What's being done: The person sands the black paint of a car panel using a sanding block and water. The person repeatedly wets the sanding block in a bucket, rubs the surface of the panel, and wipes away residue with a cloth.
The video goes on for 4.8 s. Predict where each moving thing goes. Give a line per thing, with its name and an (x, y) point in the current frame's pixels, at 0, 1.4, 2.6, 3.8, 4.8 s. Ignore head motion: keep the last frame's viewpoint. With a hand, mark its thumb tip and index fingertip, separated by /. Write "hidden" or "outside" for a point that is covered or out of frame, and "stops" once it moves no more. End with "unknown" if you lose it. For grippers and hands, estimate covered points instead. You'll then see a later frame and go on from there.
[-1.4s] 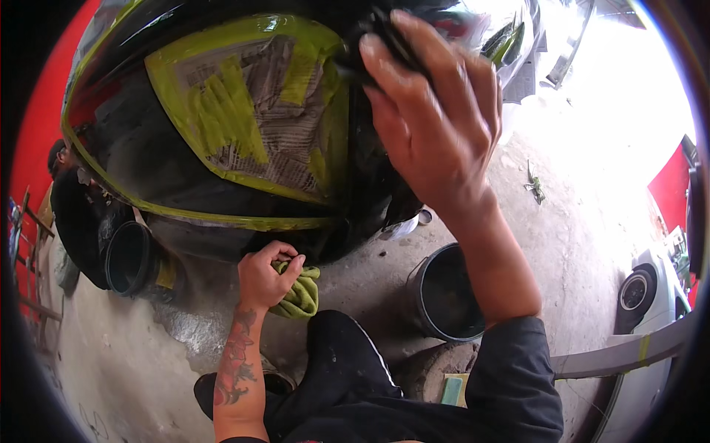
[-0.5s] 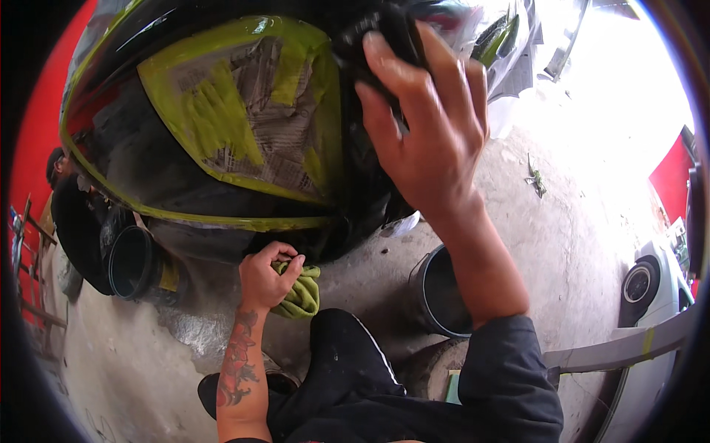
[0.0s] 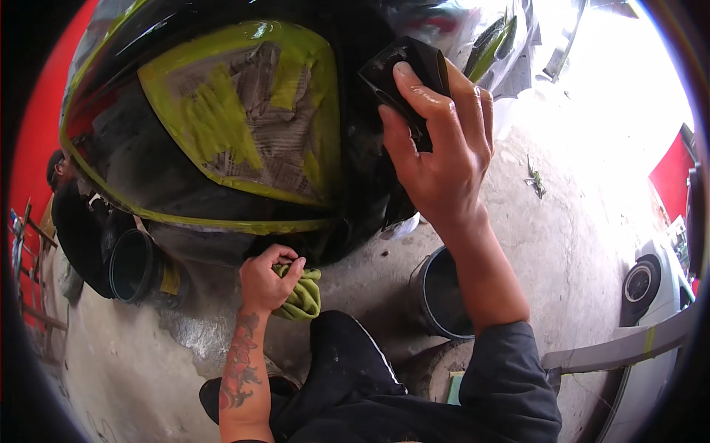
black sanding block with sandpaper: (408, 83) (397, 56) (377, 93) (425, 77) (424, 34)
right hand: (387, 89)/(387, 54) (383, 96)/(384, 59) (369, 93)/(351, 66) (394, 99)/(407, 67) (411, 35)/(437, 0)

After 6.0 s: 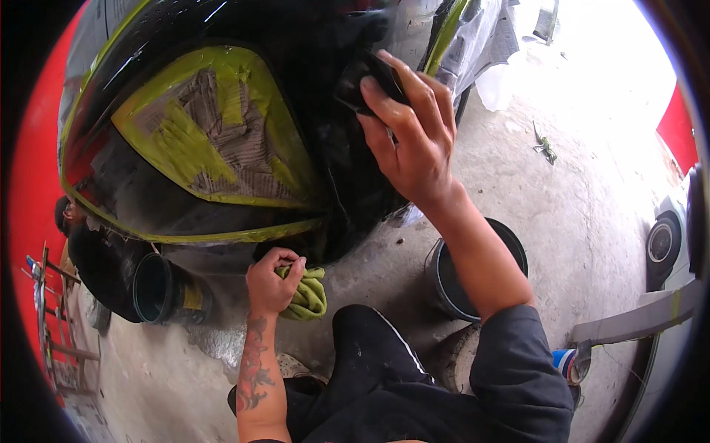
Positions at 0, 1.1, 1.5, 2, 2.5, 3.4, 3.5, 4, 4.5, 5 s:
black sanding block with sandpaper: (372, 86) (465, 250) (464, 252) (454, 205) (374, 66) (391, 41) (389, 59) (384, 47) (386, 44) (381, 36)
green microfiber cloth: (303, 293) (201, 198) (176, 206) (162, 192) (280, 300) (283, 295) stops
left hand: (301, 257)/(294, 256) (285, 119)/(329, 9) (276, 159)/(361, 67) (271, 150)/(355, 65) (267, 273)/(263, 260) stops
right hand: (361, 106)/(360, 83) (455, 255)/(463, 238) (453, 258)/(459, 242) (441, 214)/(452, 191) (347, 75)/(364, 44) (368, 69)/(384, 41) (370, 71)/(386, 43) (374, 75)/(375, 45) (369, 66)/(377, 33) (363, 53)/(382, 23)

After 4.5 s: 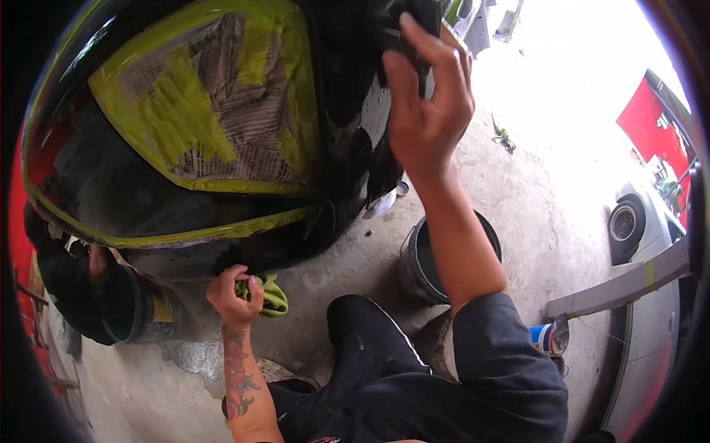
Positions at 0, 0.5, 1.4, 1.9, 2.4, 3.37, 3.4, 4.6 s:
black sanding block with sandpaper: (410, 27) (412, 18) (401, 25) (401, 32) (412, 18) (405, 58) (401, 71) (409, 31)
right hand: (389, 45)/(404, 15) (391, 31)/(414, 7) (400, 58)/(403, 35) (393, 46)/(399, 18) (396, 38)/(412, 11) (382, 60)/(402, 28) (378, 73)/(402, 40) (386, 32)/(413, 7)

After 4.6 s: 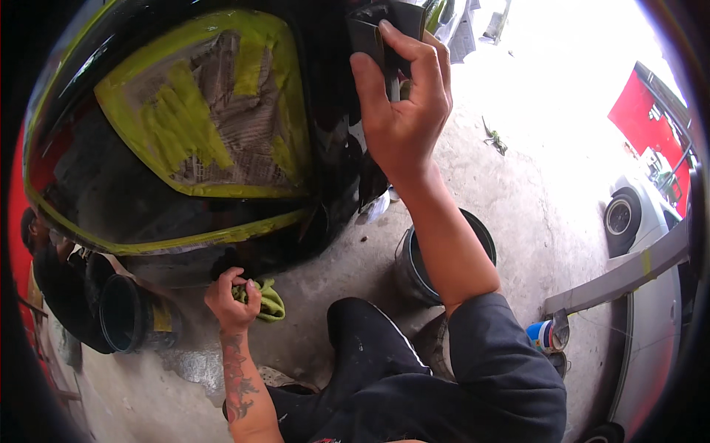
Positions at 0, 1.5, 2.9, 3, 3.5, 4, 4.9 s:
black sanding block with sandpaper: (387, 40) (440, 16) (398, 32) (392, 56) (394, 77) (427, 188) (444, 206)
right hand: (366, 43)/(389, 17) outside (370, 43)/(393, 18) (362, 58)/(390, 26) (371, 87)/(389, 65) (417, 197)/(427, 173) (438, 214)/(443, 201)

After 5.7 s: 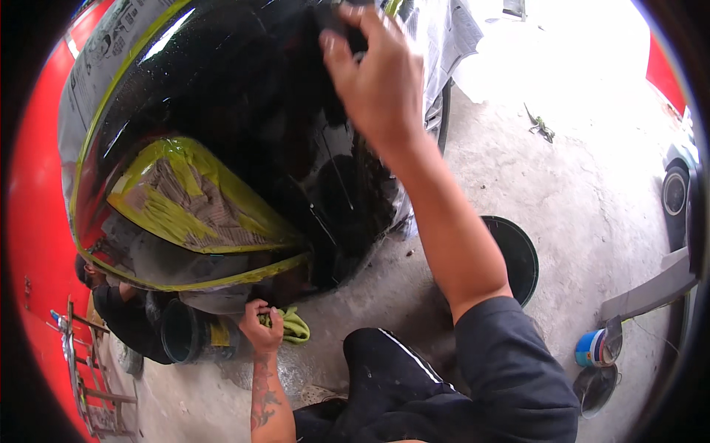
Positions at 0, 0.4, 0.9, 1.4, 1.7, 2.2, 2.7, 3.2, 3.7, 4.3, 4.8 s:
black sanding block with sandpaper: (348, 27) (345, 20) (335, 54) (342, 112) (350, 51) (331, 99) (342, 42) (367, 25) (344, 58) (344, 59) (366, 38)
right hand: (329, 39)/(347, 13) (319, 34)/(338, 13) (317, 56)/(333, 28) (331, 131)/(342, 97) (335, 75)/(347, 48) (317, 101)/(326, 68) (316, 50)/(335, 25) (335, 17)/outside (329, 96)/(341, 64) (332, 60)/(352, 33) (334, 41)/(353, 19)

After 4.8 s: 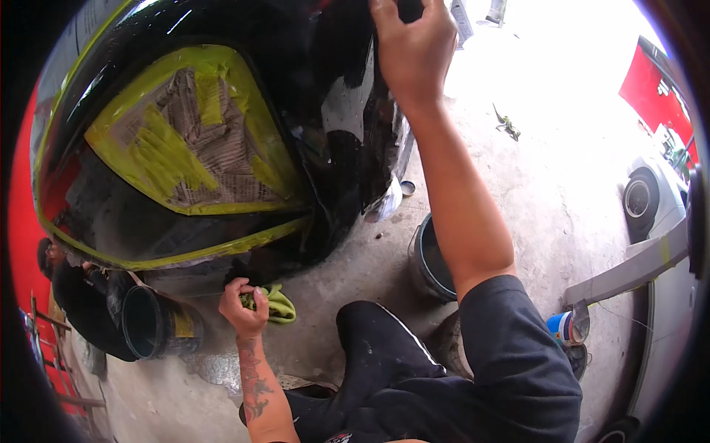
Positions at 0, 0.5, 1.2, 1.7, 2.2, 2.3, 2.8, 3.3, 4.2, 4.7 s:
black sanding block with sandpaper: (408, 10) (389, 28) (407, 65) (395, 110) (368, 61) (377, 15) (404, 5) (373, 37) (352, 63) (350, 52)
right hand: (382, 4)/outside (375, 26)/outside (398, 49)/outside (391, 100)/(370, 40) (349, 60)/(367, 28) (358, 29)/(378, 0) (372, 9)/outside (342, 54)/(360, 19) (340, 76)/(345, 46) (338, 76)/(344, 47)

